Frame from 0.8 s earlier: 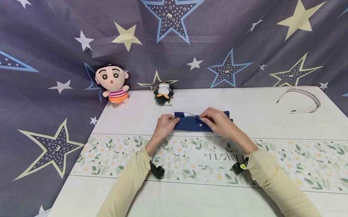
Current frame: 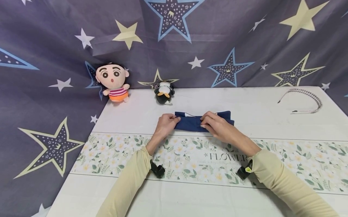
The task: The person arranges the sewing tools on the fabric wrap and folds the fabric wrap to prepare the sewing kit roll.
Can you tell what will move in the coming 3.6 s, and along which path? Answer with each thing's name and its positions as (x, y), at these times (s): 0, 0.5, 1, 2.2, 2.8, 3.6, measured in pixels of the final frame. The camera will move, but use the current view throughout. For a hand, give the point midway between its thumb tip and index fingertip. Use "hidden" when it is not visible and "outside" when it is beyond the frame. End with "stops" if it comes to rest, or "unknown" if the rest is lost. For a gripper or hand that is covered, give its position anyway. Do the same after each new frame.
right hand: (198, 126) (198, 129) (199, 128) (228, 122) stops

